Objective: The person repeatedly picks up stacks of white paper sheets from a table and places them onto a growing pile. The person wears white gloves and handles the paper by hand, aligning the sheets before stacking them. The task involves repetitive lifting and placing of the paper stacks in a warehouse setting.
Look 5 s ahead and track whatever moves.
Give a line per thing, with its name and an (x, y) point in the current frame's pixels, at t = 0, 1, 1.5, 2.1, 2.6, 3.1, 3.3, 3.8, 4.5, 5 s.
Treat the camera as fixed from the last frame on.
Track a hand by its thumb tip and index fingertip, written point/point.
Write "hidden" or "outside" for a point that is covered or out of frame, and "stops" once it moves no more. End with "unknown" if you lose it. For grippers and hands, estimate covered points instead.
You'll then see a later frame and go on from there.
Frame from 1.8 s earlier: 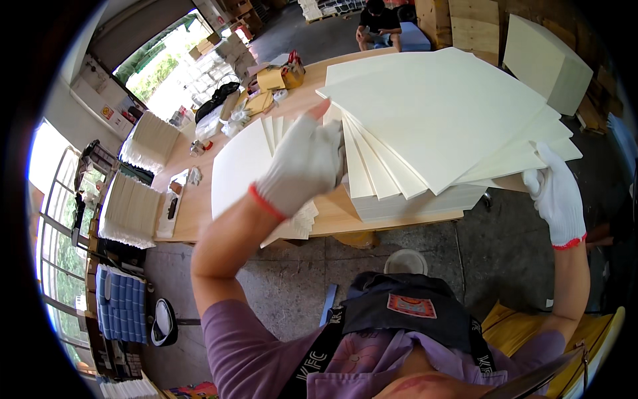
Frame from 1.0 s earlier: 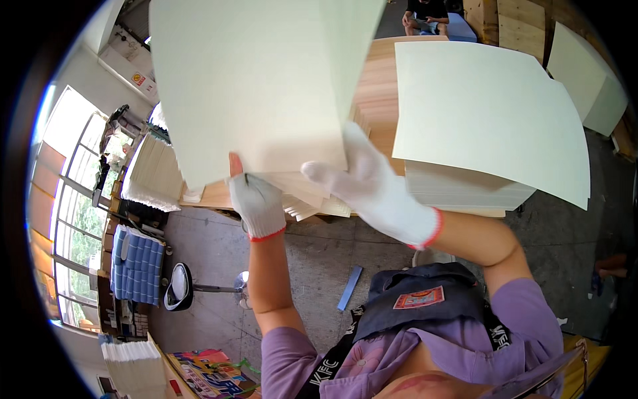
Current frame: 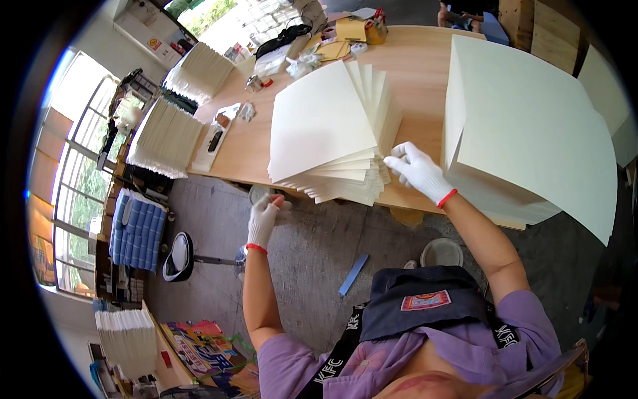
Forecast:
batch of white paper sheets: (528, 130) (528, 130) (532, 147) (536, 147) (523, 27) (517, 31) (519, 25) (521, 91) (520, 107) (519, 103)
left hand: (278, 195)/(281, 198) (454, 143)/(478, 135) (454, 147)/(462, 139) (445, 79)/(462, 77) (439, 14)/(438, 6) (451, 47)/(448, 36) (447, 45)/(435, 20) (456, 66)/(435, 27) (444, 133)/(441, 98) (439, 124)/(439, 96)
right hand: (386, 159)/(396, 159) (474, 255)/(473, 251) (618, 220)/(595, 207) (632, 191)/(627, 166) unknown

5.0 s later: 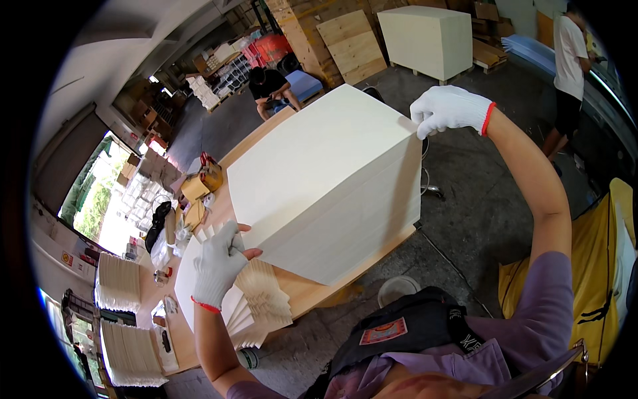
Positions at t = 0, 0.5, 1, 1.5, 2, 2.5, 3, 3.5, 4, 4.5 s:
batch of white paper sheets: (319, 160) (322, 157) (328, 146) (317, 151) (298, 150) stops
left hand: (258, 254)/(245, 234) (270, 139)/(256, 120) (322, 97)/(310, 103) (358, 131)/(356, 123) (363, 133)/(371, 118) (376, 140)/(370, 113) (371, 129)/(368, 103) (375, 136)/(372, 116) (376, 139)/(369, 120) (369, 129)/(369, 117)
right hand: (423, 135)/(431, 127) (423, 138)/(429, 132) (417, 142)/(425, 136) (398, 129)/(415, 134) (376, 89)/(390, 110) (398, 89)/(392, 102) (393, 89)/(393, 108) stops

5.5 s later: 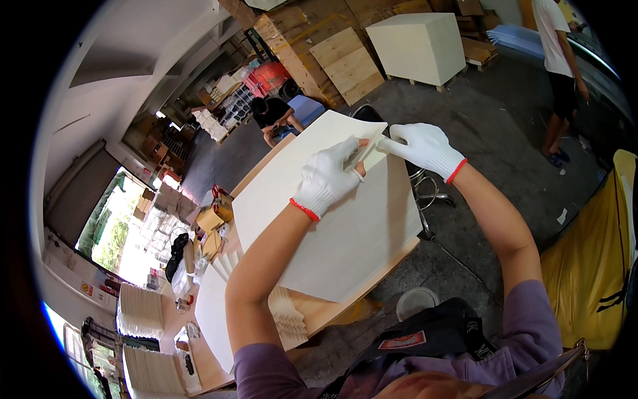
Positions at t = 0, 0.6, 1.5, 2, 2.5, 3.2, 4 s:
right hand: (380, 145)/(405, 147) (375, 115)/(380, 133) (378, 117)/(383, 131) (378, 117)/(384, 132) (377, 117)/(385, 134) (386, 116)/(394, 129) (375, 121)/(377, 132)

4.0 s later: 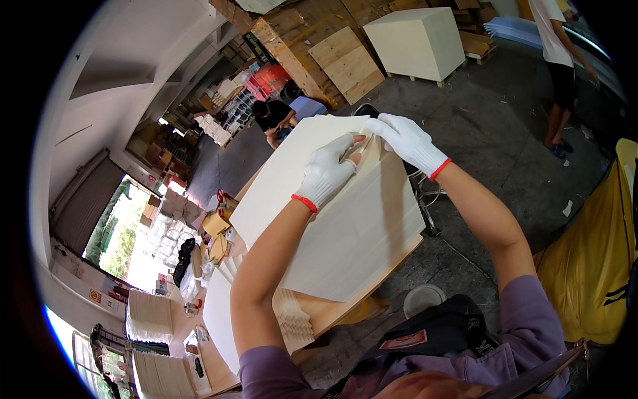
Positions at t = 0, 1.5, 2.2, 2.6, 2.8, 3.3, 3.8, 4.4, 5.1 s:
right hand: (371, 121)/(375, 131) (375, 121)/(382, 133) (375, 121)/(385, 135) (392, 116)/(398, 130) (380, 148)/(398, 148) (367, 127)/(371, 131) (376, 123)/(382, 134) (376, 122)/(384, 138) (375, 123)/(386, 138)

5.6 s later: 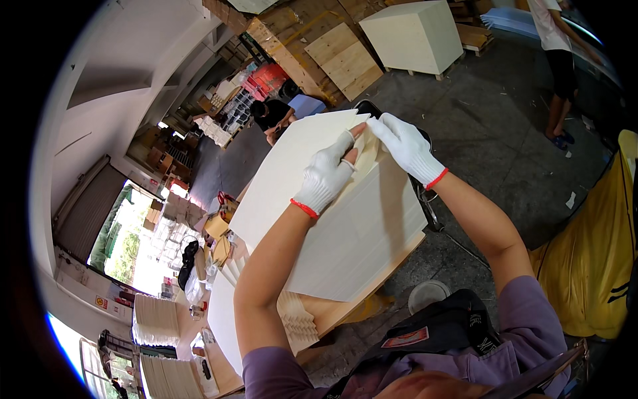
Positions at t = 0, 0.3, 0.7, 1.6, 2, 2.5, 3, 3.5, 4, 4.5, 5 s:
batch of white paper sheets: (289, 175) (290, 175) (288, 175) (302, 185) (337, 234) (185, 308) (224, 323) (229, 325) (222, 319) stops
left hand: (360, 153)/(362, 141) (363, 161)/(361, 145) (360, 166)/(363, 135) (317, 274)/(337, 257) (309, 276)/(320, 265) (229, 355)/(223, 345) (250, 352)/(250, 348) (247, 364)/(251, 359) (388, 377)/(397, 368) (392, 370)/(401, 358) (386, 369)/(399, 352)
right hand: (373, 120)/(384, 135) (373, 122)/(383, 134) (380, 114)/(388, 119) (359, 149)/(356, 150) (448, 142)/(433, 141) (241, 318)/(241, 305) (256, 316)/(271, 315) (260, 310)/(263, 312) (396, 285)/(393, 287) (407, 293)/(401, 291) (410, 295)/(406, 292)

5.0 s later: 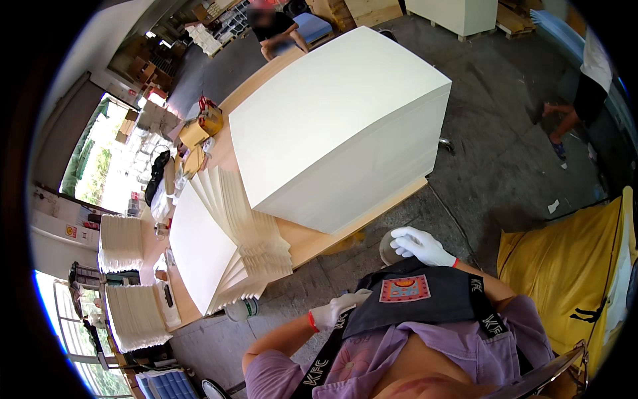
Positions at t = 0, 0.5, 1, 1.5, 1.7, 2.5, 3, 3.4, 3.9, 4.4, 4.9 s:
batch of white paper sheets: (329, 105) (329, 105) (329, 105) (329, 105) (325, 101) (318, 89) (307, 89) stops
left hand: (364, 317)/(378, 299) (361, 300)/(368, 292) (245, 213)/(218, 209) (259, 201)/(238, 201) (257, 200)/(237, 200) (364, 82)/(364, 73) (377, 79)/(380, 64) (389, 87)/(384, 64) (387, 81)/(386, 64) (386, 83)/(385, 65) (391, 89)/(385, 71)
right hand: (399, 240)/(394, 236) (404, 241)/(398, 237) (458, 96)/(462, 89) (448, 86)/(451, 77) (446, 88)/(449, 78) (405, 73)/(430, 78) (401, 37)/(408, 60) (420, 41)/(411, 54) stops

